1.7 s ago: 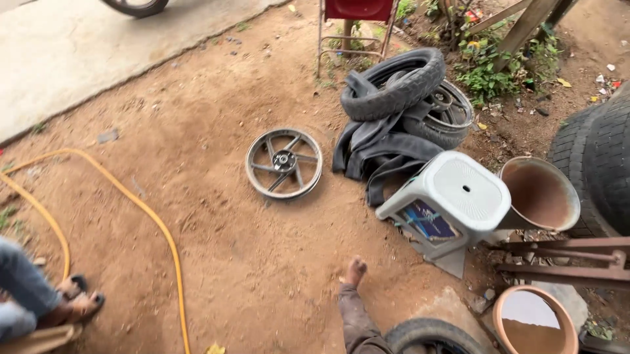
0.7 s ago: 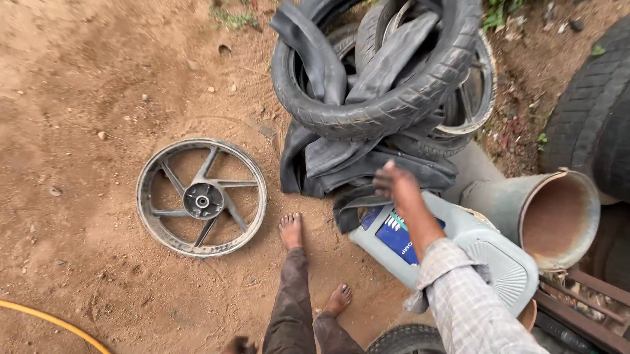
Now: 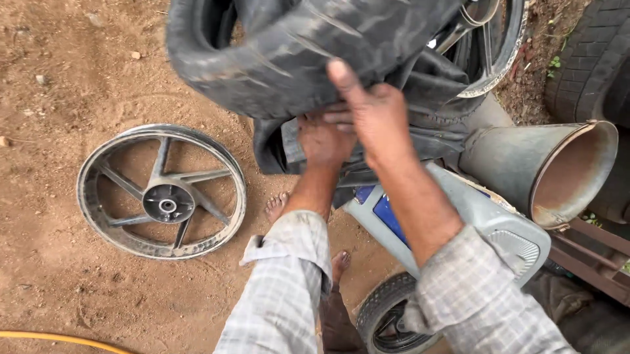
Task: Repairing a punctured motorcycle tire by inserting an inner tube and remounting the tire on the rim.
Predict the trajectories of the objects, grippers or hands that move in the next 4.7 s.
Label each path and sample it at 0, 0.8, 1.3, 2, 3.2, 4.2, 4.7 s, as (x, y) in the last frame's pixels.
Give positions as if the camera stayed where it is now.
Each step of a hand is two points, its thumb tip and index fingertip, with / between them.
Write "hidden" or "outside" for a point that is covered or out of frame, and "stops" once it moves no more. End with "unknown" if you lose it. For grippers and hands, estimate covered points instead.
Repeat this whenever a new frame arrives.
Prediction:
grey rubber inner tube: (300, 138) (441, 279) outside outside outside outside outside
black motorcycle tire: (310, 47) (327, 88) (327, 88) hidden hidden hidden hidden
left hand: (353, 123)/(326, 105) outside/(396, 334) outside outside outside outside outside
right hand: (338, 70)/(345, 96) (419, 204)/(414, 185) outside outside outside outside (576, 343)/(569, 329)

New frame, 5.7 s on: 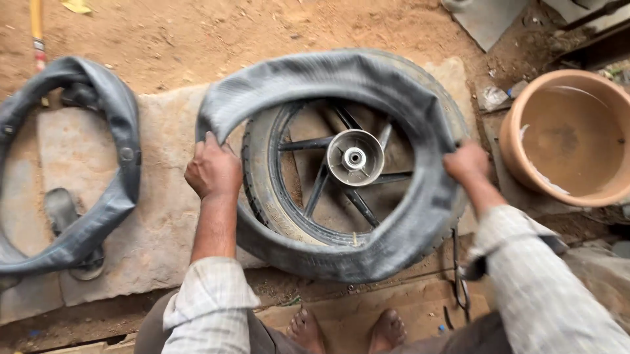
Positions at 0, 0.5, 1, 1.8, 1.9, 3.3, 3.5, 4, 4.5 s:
grey rubber inner tube: (330, 165) (330, 183) (394, 155) (348, 140) (350, 144) (198, 182) (199, 55) (271, 58) (349, 118)
left hand: (223, 144)/(212, 143) (119, 97)/(81, 63) unknown
right hand: (449, 154)/(462, 138) (560, 154)/(556, 136) (473, 256)/(492, 243) (376, 208)/(392, 195) (375, 207)/(390, 193) (438, 204)/(428, 206) (605, 219)/(571, 218) outside (499, 224)/(512, 210)

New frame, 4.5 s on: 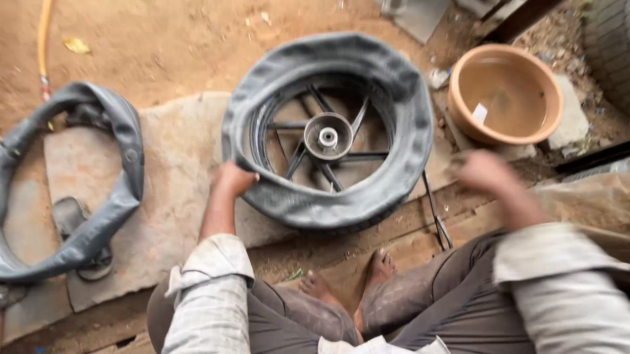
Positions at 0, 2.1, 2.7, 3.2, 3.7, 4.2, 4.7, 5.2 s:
grey rubber inner tube: (328, 130) (325, 138) (327, 135) (328, 142) (312, 146) (307, 142) (305, 147) (306, 151)
left hand: (256, 176)/(234, 166) (362, 252)/(354, 251) (336, 186)/(336, 182) (331, 184)/(323, 180) (333, 190)/(334, 197) (333, 193)/(323, 183) (335, 166)/(316, 154) (333, 170)/(314, 159)
right hand: (446, 175)/(455, 168) (576, 218)/(579, 217) (353, 175)/(349, 168) (377, 141)/(374, 137) (456, 133)/(453, 132) (456, 156)/(452, 158) (456, 216)/(457, 215) (448, 211)/(453, 210)

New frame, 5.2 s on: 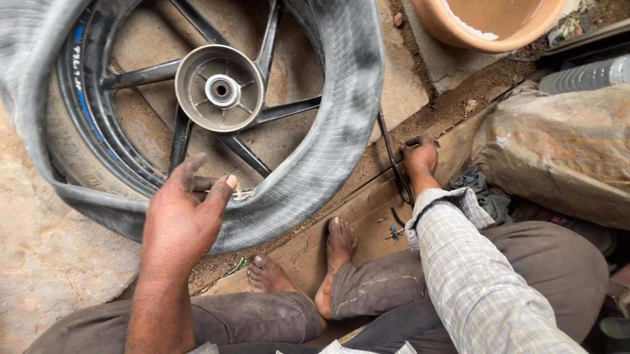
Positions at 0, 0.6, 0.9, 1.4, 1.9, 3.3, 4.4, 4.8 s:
grey rubber inner tube: (202, 103) (187, 98) (197, 103) (219, 108) (231, 88) (208, 64) (217, 66) (235, 82)
small metal washer: hidden (380, 91) (380, 91) (398, 75) hidden hidden hidden hidden
left hand: (234, 181)/(198, 158) (233, 181)/(199, 158) (230, 178)/(197, 159) (220, 168)/(199, 155) (236, 204)/(232, 204) (237, 188)/(228, 185) (255, 187)/(249, 184) (254, 198)/(242, 181)
right hand: (403, 147)/(408, 144) (404, 108)/(402, 106) (389, 99)/(394, 94) (398, 76)/(403, 72) (234, 195)/(235, 184) (358, 166)/(356, 167) (366, 157)/(369, 158) (290, 144)/(293, 127)

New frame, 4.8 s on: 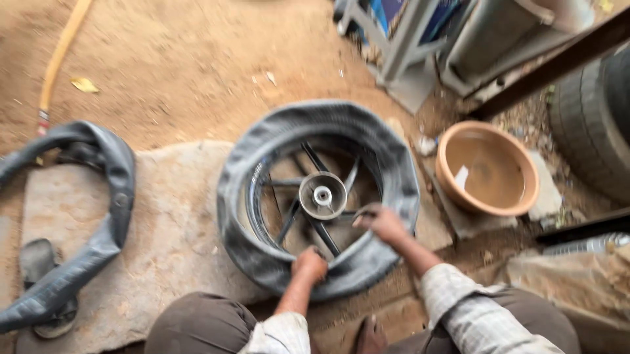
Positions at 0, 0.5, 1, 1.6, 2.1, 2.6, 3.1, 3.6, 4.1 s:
grey rubber inner tube: (318, 199) (316, 201) (320, 193) (328, 189) stops
small metal valve nut: hidden hidden hidden hidden (340, 228) (337, 226) (331, 249) (328, 263) (329, 262)
left hand: (323, 262)/(317, 250) (324, 260)/(308, 244) (324, 260)/(315, 239) (301, 234)/(311, 243) (322, 263)/(325, 264) (322, 267)/(328, 257) (325, 267)/(309, 249) (329, 266)/(312, 245) (328, 269)/(315, 245)
right hand: (360, 223)/(363, 215) (323, 256)/(321, 250) (326, 241)/(325, 235) (321, 221)/(322, 221) (347, 228)/(333, 223) (341, 225)/(331, 220) (333, 247)/(332, 244) (331, 267)/(331, 258) (330, 256)/(334, 252)

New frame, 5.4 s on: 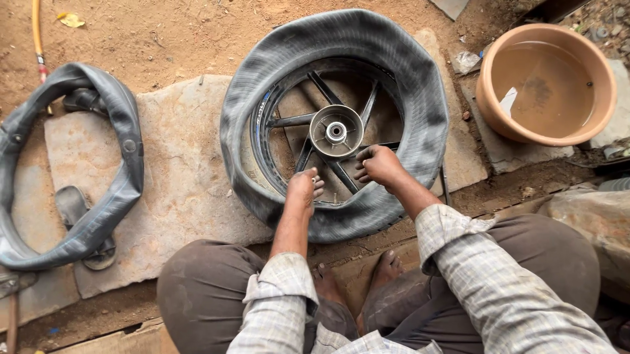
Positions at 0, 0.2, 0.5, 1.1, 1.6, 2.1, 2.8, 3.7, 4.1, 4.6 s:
grey rubber inner tube: (335, 125) (335, 125) (335, 125) (335, 125) (327, 119) (334, 117) (336, 112) (343, 141) (334, 140) (333, 138)
small metal valve nut: (315, 180) (312, 182) (311, 178) hidden hidden hidden hidden (266, 166) hidden hidden
left hand: (312, 168)/(313, 171) (304, 158)/(316, 168) (302, 153)/(315, 163) (224, 195)/(223, 197) (234, 215)/(239, 225) (226, 190)/(221, 195) (219, 190)/(213, 192) (261, 147)/(266, 143) (353, 181)/(352, 180) (347, 207)/(339, 204)
right hand: (365, 162)/(357, 160) (358, 167)/(349, 164) (345, 173)/(337, 170) (328, 191)/(327, 184) (320, 205)/(328, 189) (349, 176)/(356, 184) (343, 177)/(352, 184) (338, 199)/(349, 196) (363, 181)/(355, 173) (348, 189)/(343, 184)

